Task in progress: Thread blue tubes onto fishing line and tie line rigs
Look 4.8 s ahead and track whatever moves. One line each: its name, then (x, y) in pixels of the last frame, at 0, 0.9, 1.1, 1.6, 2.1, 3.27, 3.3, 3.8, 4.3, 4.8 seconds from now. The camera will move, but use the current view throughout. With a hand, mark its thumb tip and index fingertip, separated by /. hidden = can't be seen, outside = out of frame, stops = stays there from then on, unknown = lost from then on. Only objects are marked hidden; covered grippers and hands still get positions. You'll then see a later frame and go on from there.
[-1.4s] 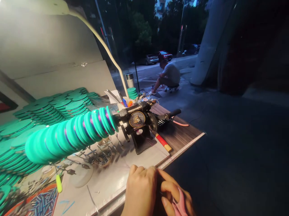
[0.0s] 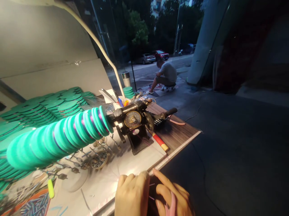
pink-handled scissors: (171, 208) (169, 207) (169, 206) (170, 206) (170, 206) (165, 203) (165, 203) (185, 190) (167, 192) (173, 183)
bunch of thin purple line: hidden hidden (152, 184) (151, 191) (151, 199) outside outside (153, 211) (152, 215) outside
left hand: (148, 181)/(148, 187) (145, 184)/(146, 191) (144, 182)/(146, 190) (143, 182)/(146, 188) (146, 182)/(147, 190) (147, 194)/(148, 201) (147, 194)/(147, 201) (151, 199)/(147, 176) (144, 200)/(150, 177) (148, 194)/(151, 196)
right hand: (160, 197)/(156, 197) (160, 195)/(155, 196) (160, 194)/(156, 194) (160, 195)/(156, 194) (161, 195)/(156, 194) (165, 208)/(169, 213) (165, 207)/(169, 212) (159, 194)/(160, 204) (144, 209)/outside (155, 187)/(162, 195)

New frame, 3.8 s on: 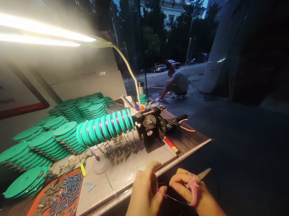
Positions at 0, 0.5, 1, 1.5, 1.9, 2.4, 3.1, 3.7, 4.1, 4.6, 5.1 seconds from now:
pink-handled scissors: (194, 183) (177, 180) (183, 175) (186, 175) (193, 200) (178, 197) (179, 197) (180, 197) (179, 196) (179, 198) (186, 194)
bunch of thin purple line: (165, 194) (164, 197) (163, 200) (166, 190) hidden hidden hidden hidden hidden hidden (156, 192)
left hand: (163, 184)/(160, 166) (158, 185)/(163, 166) (161, 181)/(164, 183) (162, 168)/(163, 179) (160, 166)/(162, 173) (161, 169)/(162, 174) (160, 171)/(161, 177) (164, 174)/(163, 175) (161, 174)/(160, 178) (161, 176)/(159, 183) (160, 174)/(160, 175)
right hand: (170, 183)/(171, 192) (159, 189)/(163, 197) (167, 176)/(173, 184) (174, 169)/(174, 176) (175, 189)/(173, 195) (172, 190)/(168, 193) (173, 192)/(169, 193) (172, 190)/(170, 194) (175, 191)/(170, 193) (174, 192)/(170, 193) (182, 203)/(188, 196)

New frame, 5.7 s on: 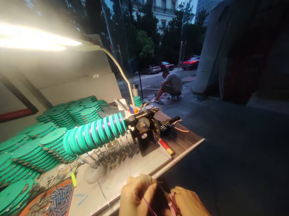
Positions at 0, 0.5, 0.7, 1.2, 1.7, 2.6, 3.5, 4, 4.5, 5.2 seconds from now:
pink-handled scissors: (172, 201) (172, 203) (190, 188) (187, 203) (188, 193) (183, 181) (181, 181) (179, 181) (188, 202) (175, 203)
bunch of thin purple line: (149, 207) (154, 209) (156, 200) hidden hidden hidden hidden (160, 194) hidden hidden
left hand: (156, 183)/(157, 189) (155, 183)/(157, 190) (150, 180)/(152, 189) (161, 189)/(170, 175) (164, 201)/(173, 194) (162, 187)/(163, 189) (161, 185)/(160, 184) (155, 179)/(157, 190) (155, 173)/(158, 181) (156, 175)/(158, 181)
right hand: (171, 209)/(171, 211) (167, 202)/outside (166, 197)/(160, 205) (170, 202)/(169, 206) (174, 196)/(182, 205) (163, 180)/(165, 191) (164, 174)/(169, 187) (165, 172)/(168, 184) (169, 188)/(165, 194) (170, 193)/(163, 194)

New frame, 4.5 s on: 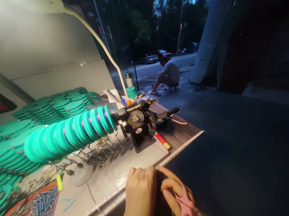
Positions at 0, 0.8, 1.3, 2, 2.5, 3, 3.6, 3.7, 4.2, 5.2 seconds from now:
pink-handled scissors: (185, 203) (171, 201) (171, 202) (175, 202) (168, 197) (175, 198) (187, 206) (189, 208) (188, 191) (174, 204)
bunch of thin purple line: hidden hidden hidden hidden (149, 212) (151, 205) (150, 196) hidden hidden hidden
left hand: (150, 172)/(153, 180) (151, 174)/(152, 180) (150, 180)/(149, 179) (150, 178)/(148, 175) (151, 188)/(153, 196) (152, 184)/(154, 189) (148, 186)/(154, 183) (147, 188)/(154, 183) (150, 191)/(156, 192) (149, 172)/(152, 179)
right hand: (164, 189)/(161, 194) (166, 191)/(158, 192) (164, 190)/(161, 196) (167, 194)/(164, 194) (168, 206)/(171, 211) (164, 192)/(168, 207) (158, 200)/(156, 197) (159, 203)/(154, 192) (161, 185)/(159, 190) (164, 196)/(157, 197)

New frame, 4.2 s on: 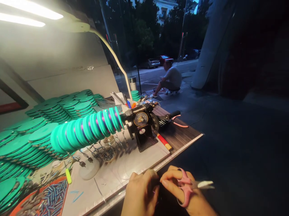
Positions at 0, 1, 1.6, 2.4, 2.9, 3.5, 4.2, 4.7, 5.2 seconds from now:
pink-handled scissors: (188, 186) (175, 199) (172, 197) (171, 198) (171, 198) (169, 197) (170, 197) (181, 188) (180, 188)
left hand: (153, 185)/(158, 186) (152, 170)/(155, 176) (152, 171)/(154, 175) (153, 172)/(152, 181) (149, 175)/(150, 184) (156, 184)/(157, 194) (156, 183)/(157, 191) (152, 179)/(153, 188) (151, 181)/(154, 187)
right hand: (163, 180)/(161, 185) (166, 191)/(159, 193) (167, 191)/(159, 191) (166, 188)/(161, 192) (166, 189)/(161, 192) (172, 205)/(171, 209) (169, 198)/(173, 208) (159, 187)/(159, 195) (159, 187)/(157, 192)

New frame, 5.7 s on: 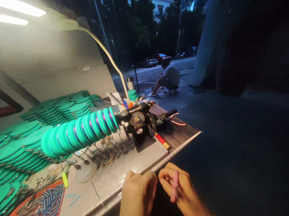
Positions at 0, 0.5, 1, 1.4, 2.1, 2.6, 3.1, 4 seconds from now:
pink-handled scissors: (175, 185) (179, 197) (170, 196) (170, 196) (169, 198) (169, 198) (183, 199) (178, 197)
bunch of thin purple line: hidden hidden hidden hidden hidden hidden (150, 189) (155, 198)
left hand: (152, 178)/(153, 188) (152, 169)/(154, 175) (153, 169)/(154, 175) (152, 172)/(153, 175) (149, 174)/(148, 185) (149, 174)/(148, 184) (149, 177)/(150, 183) (152, 184)/(154, 193)
right hand: (163, 177)/(163, 184) (163, 186)/(161, 189) (169, 188)/(161, 191) (170, 189)/(163, 192) (166, 187)/(162, 193) (166, 185)/(163, 194) (166, 197)/(173, 199) (163, 190)/(166, 204)

